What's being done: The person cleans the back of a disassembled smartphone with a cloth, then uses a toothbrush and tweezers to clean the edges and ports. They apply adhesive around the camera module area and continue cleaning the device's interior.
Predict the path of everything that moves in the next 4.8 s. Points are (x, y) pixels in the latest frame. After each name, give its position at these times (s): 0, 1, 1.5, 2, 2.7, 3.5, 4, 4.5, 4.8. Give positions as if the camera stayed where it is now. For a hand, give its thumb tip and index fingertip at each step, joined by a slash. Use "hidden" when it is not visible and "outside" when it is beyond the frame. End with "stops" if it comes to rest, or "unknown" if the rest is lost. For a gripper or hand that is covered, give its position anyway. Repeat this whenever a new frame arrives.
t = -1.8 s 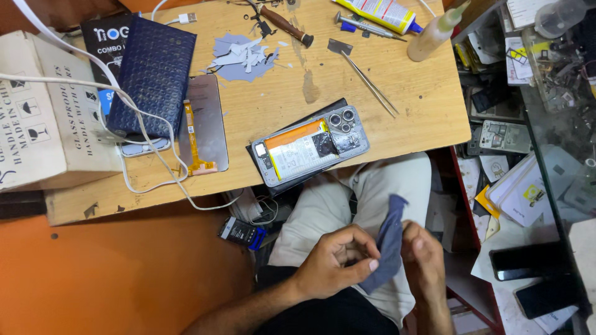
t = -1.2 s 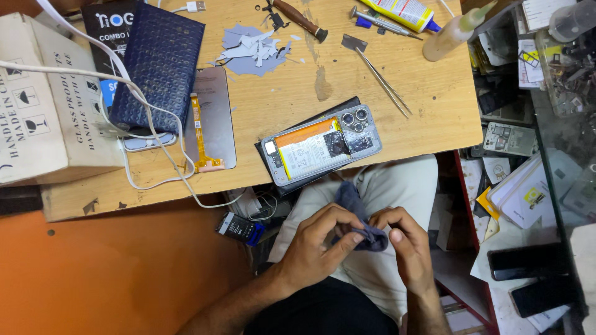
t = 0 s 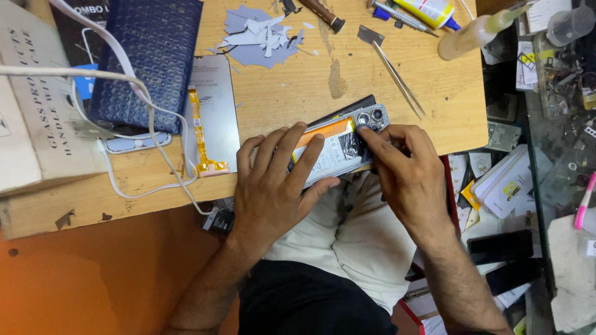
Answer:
opened silver smartphone: (328, 149) (332, 148) (330, 144) (330, 144) (328, 142) (327, 142) (329, 141) (330, 143) (340, 133)
blue-grey cloth: (374, 154) (355, 153) (353, 146) (350, 143) (352, 140) (353, 139) (461, 134) outside outside
black LCD combo packet: (328, 128) (328, 128) (328, 128) (328, 128) (328, 128) (328, 128) (328, 128) (328, 128) (342, 139)
left hand: (336, 184)/(316, 137) (336, 181)/(314, 137) (336, 178)/(313, 135) (335, 177)/(313, 133) (335, 178)/(313, 133) (334, 179)/(312, 133) (333, 181)/(313, 135) (336, 189)/(313, 130) (348, 185)/(323, 133)
right hand: (373, 152)/(362, 128) (362, 142)/(357, 120) (364, 140)/(360, 120) (365, 138)/(358, 119) (363, 138)/(355, 116) (372, 139)/(364, 125) (522, 84)/(521, 89) unknown

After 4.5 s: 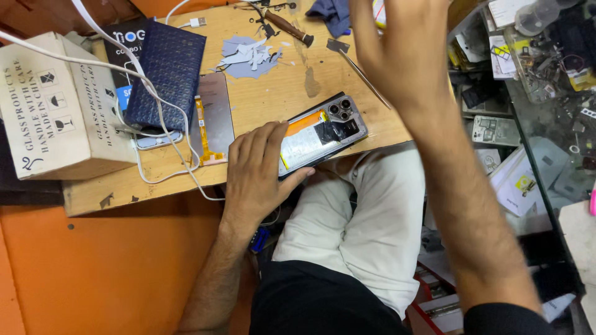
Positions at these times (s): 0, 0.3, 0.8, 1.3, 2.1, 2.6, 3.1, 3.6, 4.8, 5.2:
opened silver smartphone: (310, 138) (322, 128) (330, 129) (350, 132) (352, 130) (352, 125) (339, 127) (345, 135) (344, 139) (346, 144)
metal tweezers: (365, 80) (365, 80) (365, 80) (360, 88) (452, 99) (419, 173) (438, 165) (447, 180) (451, 179) (457, 158)
black LCD combo packet: (309, 135) (318, 133) (320, 131) (330, 127) (347, 137) (319, 116) stops
left hand: (313, 173)/(283, 121) (324, 169)/(292, 123) (351, 202)/(338, 155) (371, 189)/(379, 125) (370, 199)/(382, 127) (362, 165)/(380, 122) (355, 175)/(383, 132) (357, 177)/(382, 140) (362, 186)/(383, 144) (358, 187)/(383, 148)

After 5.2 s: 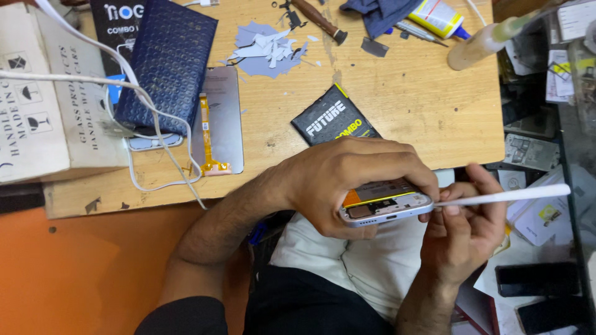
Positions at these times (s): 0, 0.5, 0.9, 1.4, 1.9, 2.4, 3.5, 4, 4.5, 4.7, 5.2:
opened silver smartphone: (382, 193) (390, 186) (364, 146) (359, 128) (367, 134) (347, 138) stops
metal tweezers: (503, 196) (445, 136) (440, 138) stops
translucent squeeze bottle with nozzle: (481, 46) (481, 46) (481, 46) (514, 44) (492, 69) (487, 69) (482, 103) (482, 103) (482, 103) (501, 100) (529, 166)
pink and white toothbrush: outside outside outside outside outside outside outside (513, 254) (395, 189) (394, 180) (397, 181)
black LCD combo packet: (341, 127) (341, 127) (335, 102) (324, 98) (326, 117) stops
left hand: (387, 234)/(425, 196) (394, 229)/(445, 200) (398, 217)/(417, 147) (424, 182)/(412, 108) (445, 146)/(449, 105) (420, 141)/(422, 129) (399, 157)/(399, 148) (454, 270)/(462, 251) (388, 185)/(385, 170) (386, 177)/(383, 163) (390, 181)/(387, 165)
right hand: (450, 197)/(470, 173) (461, 156)/(465, 146) (494, 101)/(530, 80) (486, 67)/(521, 59) (467, 86)/(503, 61) (451, 83)/(495, 55) outside (500, 267)/(502, 261) (456, 116)/(520, 91) (475, 112)/(517, 88) (540, 165)/(534, 151)

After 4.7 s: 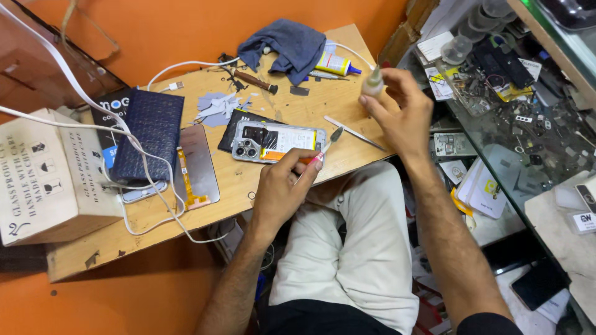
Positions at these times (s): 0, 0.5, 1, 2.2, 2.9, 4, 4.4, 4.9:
opened silver smartphone: (279, 143) (279, 143) (279, 143) (279, 143) (279, 143) (329, 169) (338, 166) (337, 165)
translucent squeeze bottle with nozzle: (372, 87) (388, 111) (374, 108) (364, 75) stops
pink and white toothbrush: (318, 158) (319, 158) (319, 156) (321, 158) (438, 289) (346, 193) (320, 190) (356, 187)
left hand: (317, 164)/(314, 156) (321, 165)/(317, 155) (320, 164)/(316, 154) (318, 170)/(309, 152) (345, 189)/(335, 145) (341, 184)/(363, 141) (356, 180)/(372, 142) (348, 184)/(372, 144)
right hand: (361, 100)/(377, 76) (396, 110)/(384, 100) (384, 104)/(371, 93) (370, 93)/(400, 66) (447, 284)/(449, 286) (348, 200)/(342, 183) (344, 211)/(328, 194) (356, 198)/(353, 182)

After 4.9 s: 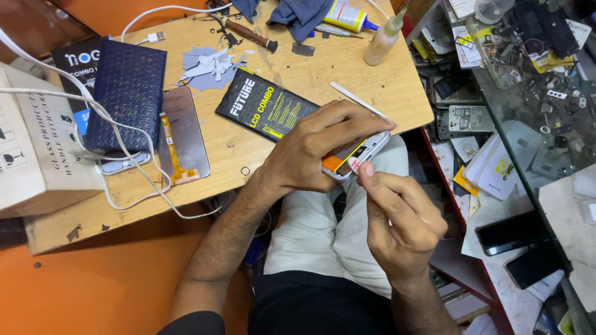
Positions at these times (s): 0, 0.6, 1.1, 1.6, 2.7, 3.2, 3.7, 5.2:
pink and white toothbrush: (366, 173) (358, 175) (361, 176) (380, 206) (367, 167) (377, 168) (378, 179) (354, 178)
left hand: (356, 167)/(388, 125) (362, 166)/(386, 124) (366, 166)/(389, 125) (368, 159)/(389, 123) (361, 160)/(379, 119) (367, 160)/(381, 118) (362, 161)/(381, 117) (361, 160)/(376, 116)
right hand: (364, 184)/(363, 168) (367, 183)/(362, 166) (374, 180)/(367, 164) (374, 202)/(374, 186) (353, 174)/(357, 166) (355, 172)/(357, 164) (367, 171)/(374, 165) (358, 171)/(357, 159)

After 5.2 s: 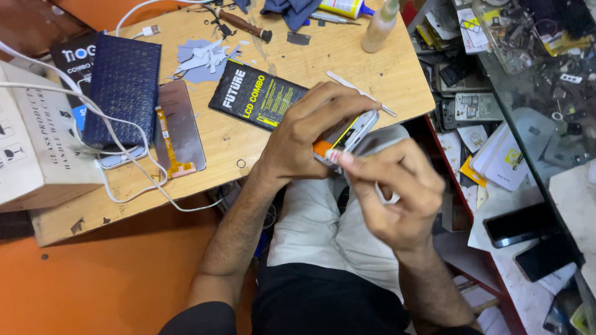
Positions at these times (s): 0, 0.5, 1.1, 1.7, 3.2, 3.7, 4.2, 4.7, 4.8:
opened silver smartphone: (337, 130) (342, 131) (341, 122) (343, 128) (336, 211) (335, 207) (330, 177) (324, 160) (322, 156)
pink and white toothbrush: (352, 166) (351, 166) (372, 148) (363, 163) (410, 198) (409, 198) (350, 217) (340, 198) (355, 179)
left hand: (360, 148)/(374, 102) (362, 150)/(375, 103) (359, 142)/(369, 99) (358, 144)/(372, 101) (337, 250)/(375, 207) (335, 249)/(375, 202) (342, 200)/(363, 157) (342, 178)/(358, 134) (343, 175)/(358, 132)
right hand: (357, 159)/(355, 146) (358, 155)/(359, 144) (354, 156)/(353, 149) (358, 150)/(358, 144) (399, 213)/(400, 184) (394, 212)/(394, 181) (348, 214)/(371, 204) (344, 183)/(347, 176) (343, 185)/(347, 179)

